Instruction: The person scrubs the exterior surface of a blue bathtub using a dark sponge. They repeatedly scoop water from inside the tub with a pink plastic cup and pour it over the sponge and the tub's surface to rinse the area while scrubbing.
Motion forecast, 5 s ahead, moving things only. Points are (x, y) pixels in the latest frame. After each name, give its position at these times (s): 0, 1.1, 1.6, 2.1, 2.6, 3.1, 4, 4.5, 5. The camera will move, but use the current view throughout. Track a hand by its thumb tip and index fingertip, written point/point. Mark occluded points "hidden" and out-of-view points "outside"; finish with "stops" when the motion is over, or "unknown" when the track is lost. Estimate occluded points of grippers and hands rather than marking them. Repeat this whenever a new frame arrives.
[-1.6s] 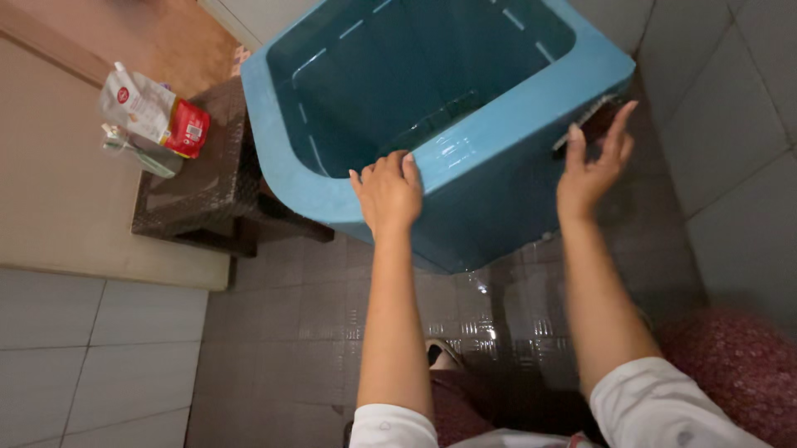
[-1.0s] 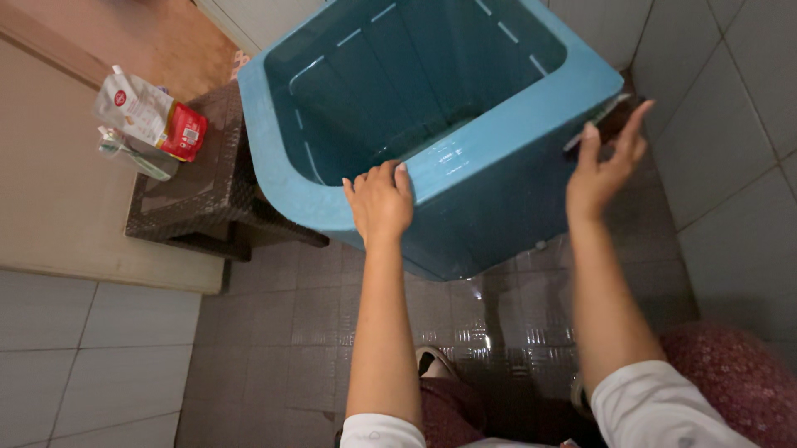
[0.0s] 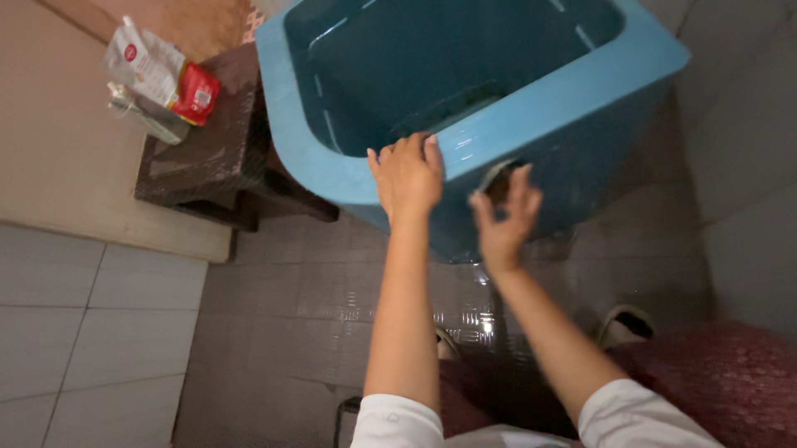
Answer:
dark scrubbing sponge: (499, 182) (501, 185) (589, 131) (585, 154) (603, 127) (602, 135) (598, 127) (578, 187) (580, 134)
left hand: (430, 140)/(426, 137) (431, 144)/(428, 142) (425, 142)/(420, 140) (555, 94)/(521, 60) (570, 89)/(536, 52) (573, 85)/(540, 46) (570, 85)/(538, 46) (575, 92)/(543, 54) (548, 114)/(522, 85)
right hand: (475, 198)/(525, 168) (489, 198)/(515, 175) (573, 136)/(632, 121) (586, 148)/(615, 142) (589, 132)/(646, 115) (594, 134)/(643, 123) (591, 131)/(639, 117) (581, 180)/(600, 181) (560, 144)/(614, 129)

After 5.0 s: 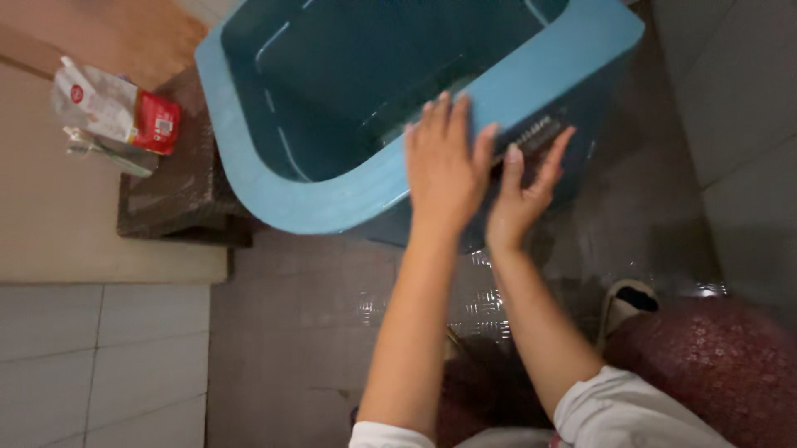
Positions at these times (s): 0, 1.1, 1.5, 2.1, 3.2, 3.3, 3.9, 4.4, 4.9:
dark scrubbing sponge: (533, 139) (510, 180) (520, 210) (455, 212) (362, 248) (375, 249) (343, 242) (314, 240) (357, 251)
left hand: (492, 127)/(460, 94) (395, 158)/(379, 141) (407, 159)/(388, 139) (369, 201)/(345, 180) (364, 239)/(354, 255) (377, 242)/(371, 256) (350, 242)/(336, 247) (316, 248)/(314, 237) (356, 250)/(351, 253)
right hand: (512, 152)/(570, 132) (502, 184)/(545, 171) (523, 204)/(544, 201) (434, 223)/(476, 197) (313, 218)/(307, 199) (314, 218)/(310, 199) (333, 198)/(328, 189) (308, 215)/(303, 197) (301, 209)/(297, 192)

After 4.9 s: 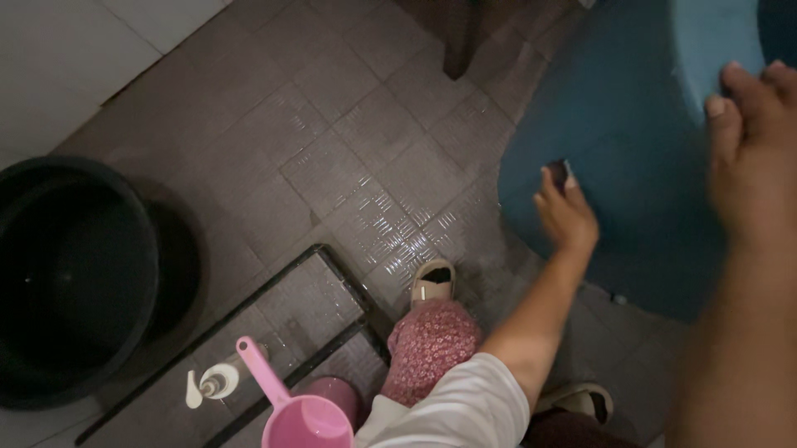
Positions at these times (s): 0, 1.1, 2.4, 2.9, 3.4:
dark scrubbing sponge: (559, 174) (548, 164) (690, 91) (689, 139) (693, 130)
left hand: (571, 175)/(540, 164) (556, 170)/(534, 164) (708, 128)/(664, 90) (711, 170)/(665, 129) (713, 163)/(664, 118)
right hand: (718, 106)/(740, 83) (700, 112)/(738, 66) (753, 88)/(748, 68) outside outside

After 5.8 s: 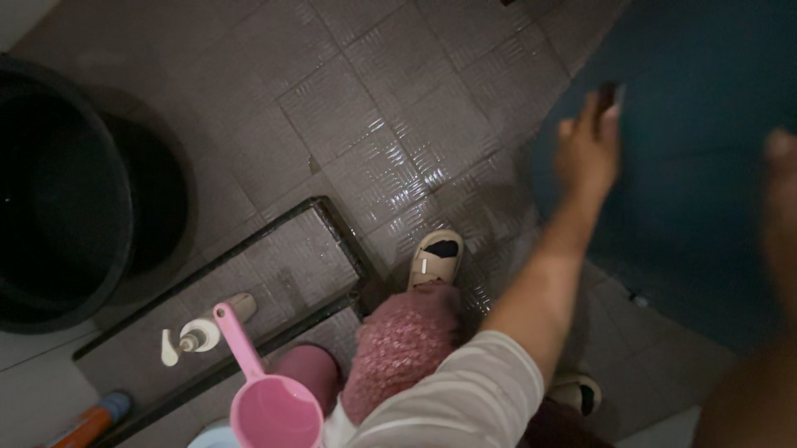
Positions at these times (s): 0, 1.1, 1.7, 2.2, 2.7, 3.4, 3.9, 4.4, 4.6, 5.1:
dark scrubbing sponge: (609, 102) (547, 167) (602, 164) (569, 178) (718, 135) (731, 145) outside outside outside hidden
left hand: (614, 113)/(592, 96) (556, 169)/(541, 161) (629, 179)/(609, 158) (580, 182)/(563, 174) (739, 180)/(710, 141) (753, 176)/(711, 129) outside outside (778, 108)/outside (325, 189)/(310, 166)
right hand: (753, 203)/(779, 169) (620, 159)/(630, 138) (615, 154)/(622, 136) (613, 160)/(620, 136) (738, 176)/(753, 147) outside outside outside outside (360, 217)/(340, 198)

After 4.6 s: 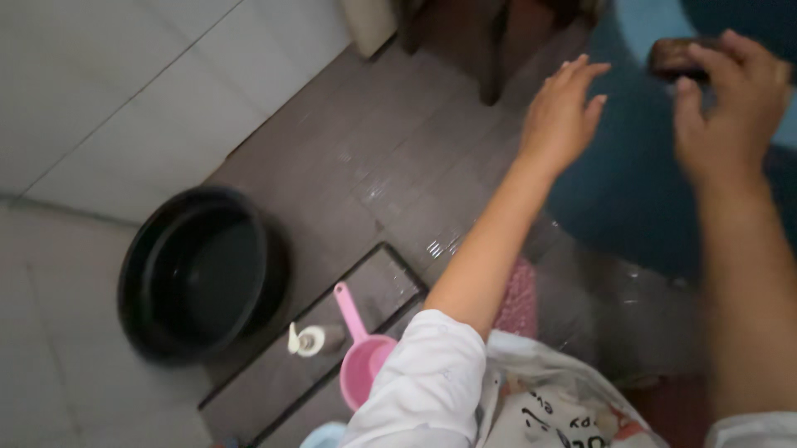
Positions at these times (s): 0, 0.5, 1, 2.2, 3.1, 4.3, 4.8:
dark scrubbing sponge: (682, 59) hidden hidden (738, 79) outside outside outside
pink plastic cup with long handle: (369, 368) (369, 368) (393, 354) outside (753, 202) (721, 183) outside
left hand: (601, 98)/(602, 65) (362, 223)/(351, 208) (351, 294)/(350, 293) (746, 6)/outside outside outside unknown
right hand: (696, 107)/(699, 80) (384, 222)/(370, 210) (353, 307)/(329, 305) unknown

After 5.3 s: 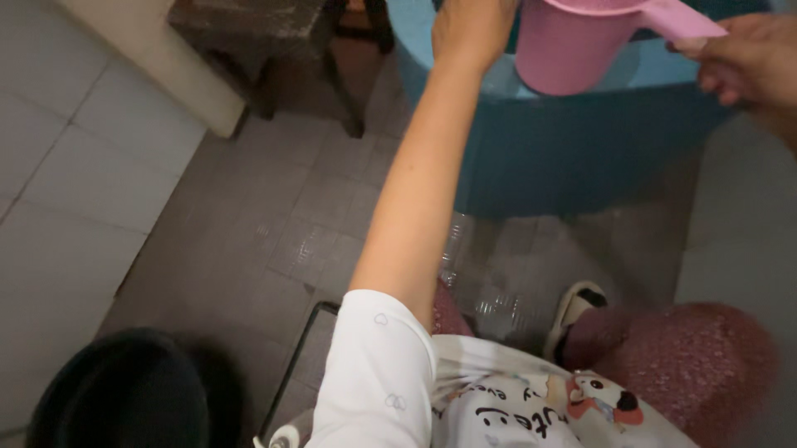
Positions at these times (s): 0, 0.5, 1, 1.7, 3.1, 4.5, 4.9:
dark scrubbing sponge: (537, 37) (500, 41) (483, 72) (489, 216) (529, 279) (550, 64) (742, 57)
pink plastic cup with long handle: (577, 40) (592, 47) (592, 96) (545, 247) (529, 240) stops
right hand: (688, 43)/(685, 46) (676, 67)/(704, 38) (673, 81)/(684, 71) (590, 274)/(595, 255) (538, 287)/(544, 267) (542, 78)/(541, 68) (713, 61)/(728, 37)

